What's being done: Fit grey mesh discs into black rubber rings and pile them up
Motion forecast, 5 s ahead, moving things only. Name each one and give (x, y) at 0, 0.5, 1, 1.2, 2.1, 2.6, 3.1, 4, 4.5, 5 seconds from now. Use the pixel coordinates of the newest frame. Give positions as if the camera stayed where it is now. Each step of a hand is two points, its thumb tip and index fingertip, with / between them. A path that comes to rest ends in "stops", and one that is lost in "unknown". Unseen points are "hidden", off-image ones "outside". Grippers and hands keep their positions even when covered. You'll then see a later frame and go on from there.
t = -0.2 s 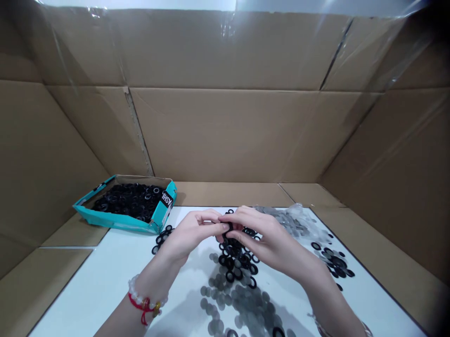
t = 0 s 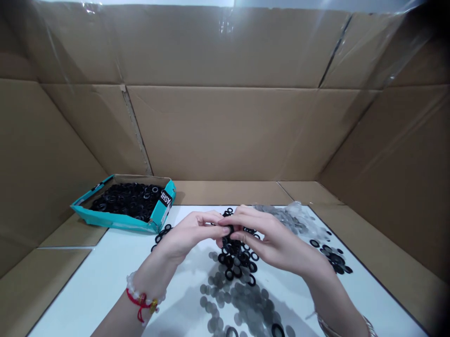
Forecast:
black rubber ring with mesh: (231, 229) (228, 227) (222, 231) (222, 229) (191, 250) hidden hidden hidden hidden hidden
black rubber ring: hidden hidden hidden hidden hidden hidden hidden (229, 248) (228, 263) (224, 262)
grey mesh disc: hidden hidden hidden hidden hidden hidden hidden (249, 285) (232, 263) (239, 268)
left hand: (231, 231)/(228, 244) (231, 227)/(223, 242) (223, 232)/(220, 243) (226, 230)/(216, 242) (150, 236)/(154, 228) (215, 242)/(216, 232) (182, 253)/(188, 253) (228, 256)/(233, 246) (235, 272)/(230, 257) (228, 263)/(226, 255)
right hand: (235, 231)/(215, 225) (228, 230)/(232, 231) (231, 235)/(209, 230) (223, 234)/(219, 227) unknown

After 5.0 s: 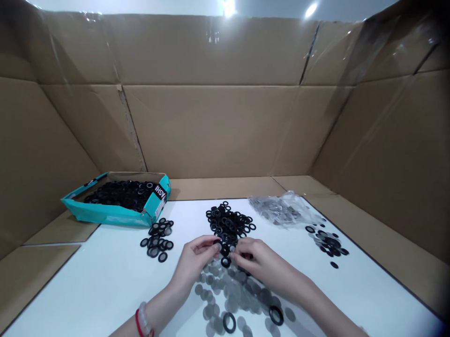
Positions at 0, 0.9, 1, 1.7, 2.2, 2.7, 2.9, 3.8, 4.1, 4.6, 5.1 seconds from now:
black rubber ring: (218, 245) (222, 251) (219, 249) (224, 248) (224, 255) (223, 250) (222, 248) (224, 254) stops
grey mesh disc: (233, 250) (222, 252) (220, 250) (224, 249) (224, 255) (223, 251) (222, 249) (224, 255) stops
left hand: (221, 245)/(220, 240) (224, 248)/(215, 247) (222, 249)/(214, 248) (227, 253)/(223, 241) (229, 254)/(222, 236) (225, 251)/(218, 242) (225, 249)/(218, 240) (229, 257)/(223, 248) (228, 256)/(224, 245) (227, 251)/(220, 242) (229, 256)/(223, 248)
right hand: (233, 254)/(242, 270) (224, 250)/(229, 261) (222, 252)/(226, 259) (226, 255)/(235, 261) (227, 256)/(233, 262) (226, 255)/(233, 261) (226, 252)/(227, 258) (229, 257)/(234, 266) (225, 258)/(231, 265) (225, 257)/(227, 263) (227, 255)/(232, 266)

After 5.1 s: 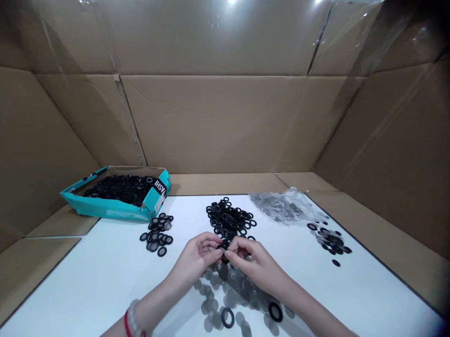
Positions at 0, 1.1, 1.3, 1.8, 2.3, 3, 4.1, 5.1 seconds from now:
black rubber ring: (224, 248) (227, 256) (228, 256) (181, 226) hidden hidden hidden hidden
grey mesh disc: (224, 249) (227, 256) (228, 256) (181, 226) hidden hidden hidden hidden
black rubber ring: hidden hidden hidden (217, 243) (217, 243) (225, 244) (224, 246) (222, 252)
left hand: (228, 252)/(222, 244) (228, 254)/(227, 251) (229, 255)/(226, 250) (183, 225)/(187, 227) (207, 243)/(216, 235) (231, 247)/(229, 250) (229, 247)/(225, 249) (222, 251)/(223, 257)
right hand: (226, 252)/(231, 262) (227, 263)/(214, 253) (225, 264)/(226, 255) (233, 268)/(222, 262) (232, 285)/(222, 283) (227, 245)/(225, 245) (225, 244)/(230, 254) (226, 249)/(229, 259)

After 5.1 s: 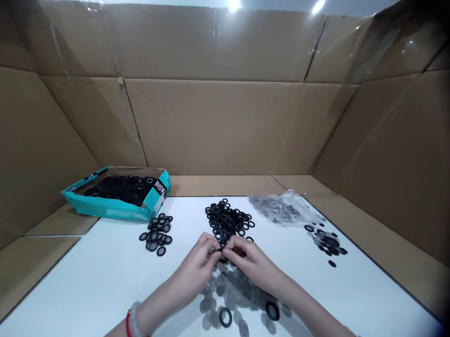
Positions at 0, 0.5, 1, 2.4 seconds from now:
left hand: (220, 250)/(222, 256) (224, 245)/(221, 244) (221, 247)/(220, 252) (225, 249)/(223, 256)

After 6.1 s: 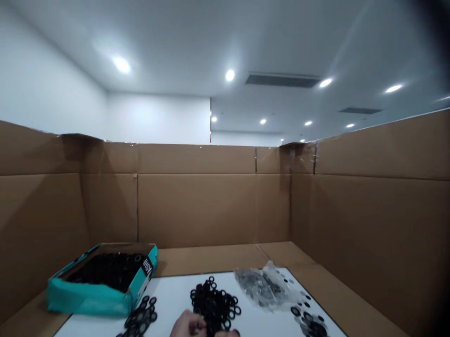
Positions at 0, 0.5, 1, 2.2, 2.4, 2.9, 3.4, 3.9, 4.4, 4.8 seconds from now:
black rubber ring: hidden (207, 324) (204, 333) (201, 334) outside (200, 334) (202, 335) outside outside outside
grey mesh disc: hidden hidden (205, 335) (201, 335) outside (200, 335) (202, 335) outside outside outside
left hand: (205, 322)/(205, 321) (214, 332)/outside outside (201, 331)/(202, 331) outside (201, 332)/(201, 334) (203, 336)/outside outside outside outside

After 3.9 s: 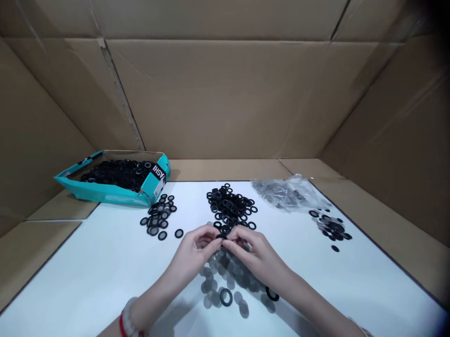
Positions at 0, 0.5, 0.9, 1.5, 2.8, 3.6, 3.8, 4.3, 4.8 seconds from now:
black rubber ring: (179, 233) (179, 233) (179, 233) (179, 233) (179, 233) (179, 233) (179, 233) (169, 221) hidden
grey mesh disc: (179, 233) (179, 233) (179, 233) (179, 233) (179, 233) (179, 233) (179, 233) (169, 221) hidden
black rubber ring: (221, 238) (222, 239) (222, 244) (223, 246) (224, 248) (172, 212) hidden hidden hidden
grey mesh disc: (221, 238) (222, 239) (222, 244) (223, 246) (224, 248) (172, 212) hidden hidden hidden
left hand: (226, 240)/(223, 242) (225, 240)/(222, 242) (224, 244)/(228, 249) (227, 247)/(224, 258) (227, 250)/(227, 259) (178, 215)/(177, 215) (162, 212)/(165, 207) (174, 228)/(182, 228) (218, 227)/(220, 227)
right hand: (225, 240)/(230, 251) (229, 241)/(229, 247) (228, 249)/(212, 236) (226, 255)/(214, 245) (224, 257)/(222, 245) (223, 270)/(225, 263) (225, 278)/(223, 276) (225, 281)/(213, 283) (230, 264)/(224, 268)

